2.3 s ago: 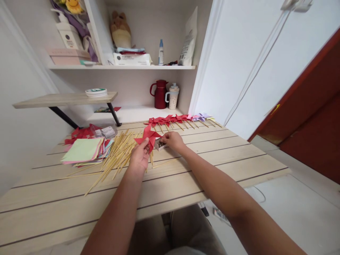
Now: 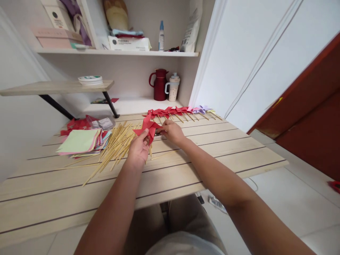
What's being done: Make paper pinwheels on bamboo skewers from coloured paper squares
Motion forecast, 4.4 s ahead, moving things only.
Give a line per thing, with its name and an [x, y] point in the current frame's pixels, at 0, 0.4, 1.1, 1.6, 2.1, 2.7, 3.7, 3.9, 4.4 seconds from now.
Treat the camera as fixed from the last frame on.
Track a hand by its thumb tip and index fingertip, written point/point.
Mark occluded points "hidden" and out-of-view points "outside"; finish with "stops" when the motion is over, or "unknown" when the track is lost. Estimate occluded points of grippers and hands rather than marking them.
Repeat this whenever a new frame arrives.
red paper pinwheel: [148, 128] [148, 128] [147, 128] [147, 127] [148, 127] [151, 128] [155, 129] stops
small clear box of pins: [159, 133] [158, 134] [156, 127] [155, 122] stops
left hand: [148, 130]/[146, 130] [148, 130]/[146, 129] [147, 131]/[146, 129] [147, 130]/[146, 130] [148, 130]/[146, 130] [150, 131]/[149, 132] [157, 130]/[155, 130] stops
right hand: [160, 132]/[157, 132] [158, 133]/[155, 132] [157, 134]/[155, 136] [162, 139]/[159, 141] [162, 138]/[157, 141] [162, 130]/[158, 127] [159, 130]/[162, 130] [159, 131]/[163, 131] [158, 130]/[159, 131]

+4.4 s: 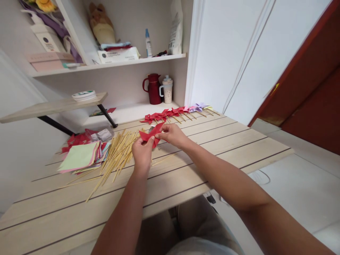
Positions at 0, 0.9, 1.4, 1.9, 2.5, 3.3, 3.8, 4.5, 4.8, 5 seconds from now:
red paper pinwheel: [153, 135] [151, 135] [152, 134] [154, 132] [153, 134] [152, 134] [150, 133] [143, 134] stops
left hand: [154, 137]/[153, 137] [152, 137]/[151, 138] [157, 137]/[145, 126] [156, 136]/[146, 129] [156, 137]/[153, 133] [152, 137]/[151, 136] [150, 136]/[148, 135] [144, 136]/[143, 138] stops
right hand: [155, 136]/[157, 136] [154, 136]/[155, 136] [155, 135]/[161, 137] [156, 134]/[163, 135] [155, 135]/[162, 136] [154, 136]/[160, 137] [157, 127]/[158, 132] [161, 148]/[160, 146] [161, 148]/[161, 150] [163, 149]/[163, 150]

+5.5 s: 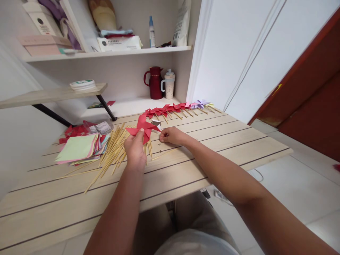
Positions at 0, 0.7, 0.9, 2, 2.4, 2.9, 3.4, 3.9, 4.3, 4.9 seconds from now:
right hand: [163, 142]/[162, 143] [163, 152]/[159, 150] [163, 152]/[160, 152] [163, 154]/[160, 152] [161, 154]/[160, 153] [161, 154]/[158, 153] [161, 155]/[158, 153] [161, 155]/[159, 153] [161, 155]/[159, 154] [161, 140]/[162, 139]

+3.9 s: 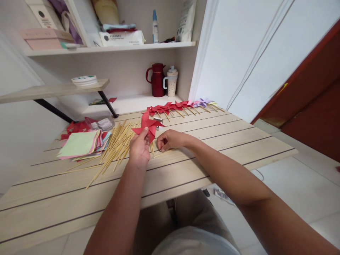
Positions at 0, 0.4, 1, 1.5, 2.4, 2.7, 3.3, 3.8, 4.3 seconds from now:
small metal pin: hidden hidden [163, 128] [161, 121] [155, 127] stops
left hand: [148, 128]/[145, 131] [148, 128]/[145, 131] [148, 128]/[145, 132] [149, 126]/[148, 125] [152, 126]/[151, 126] [152, 125]/[153, 126] [153, 125]/[154, 126] [154, 125]/[154, 124] [151, 125]/[151, 126]
right hand: [163, 153]/[160, 151] [162, 153]/[160, 151] [163, 138]/[164, 136] [162, 125]/[164, 125] [155, 127]/[158, 128] [155, 126]/[159, 128] [157, 126]/[160, 128] [158, 125]/[161, 128] [155, 124]/[160, 126]

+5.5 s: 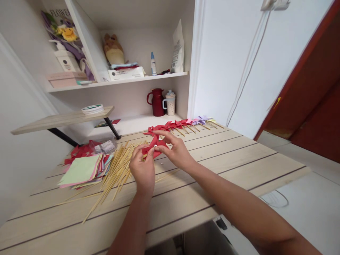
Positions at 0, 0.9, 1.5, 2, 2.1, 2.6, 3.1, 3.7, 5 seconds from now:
right hand: [155, 147]/[153, 133] [156, 149]/[157, 142] [159, 147]/[156, 147] [158, 147]/[156, 150] [158, 147]/[156, 150] [155, 148]/[157, 151] [158, 147]/[157, 150] [157, 147]/[158, 150] [159, 145]/[155, 148]

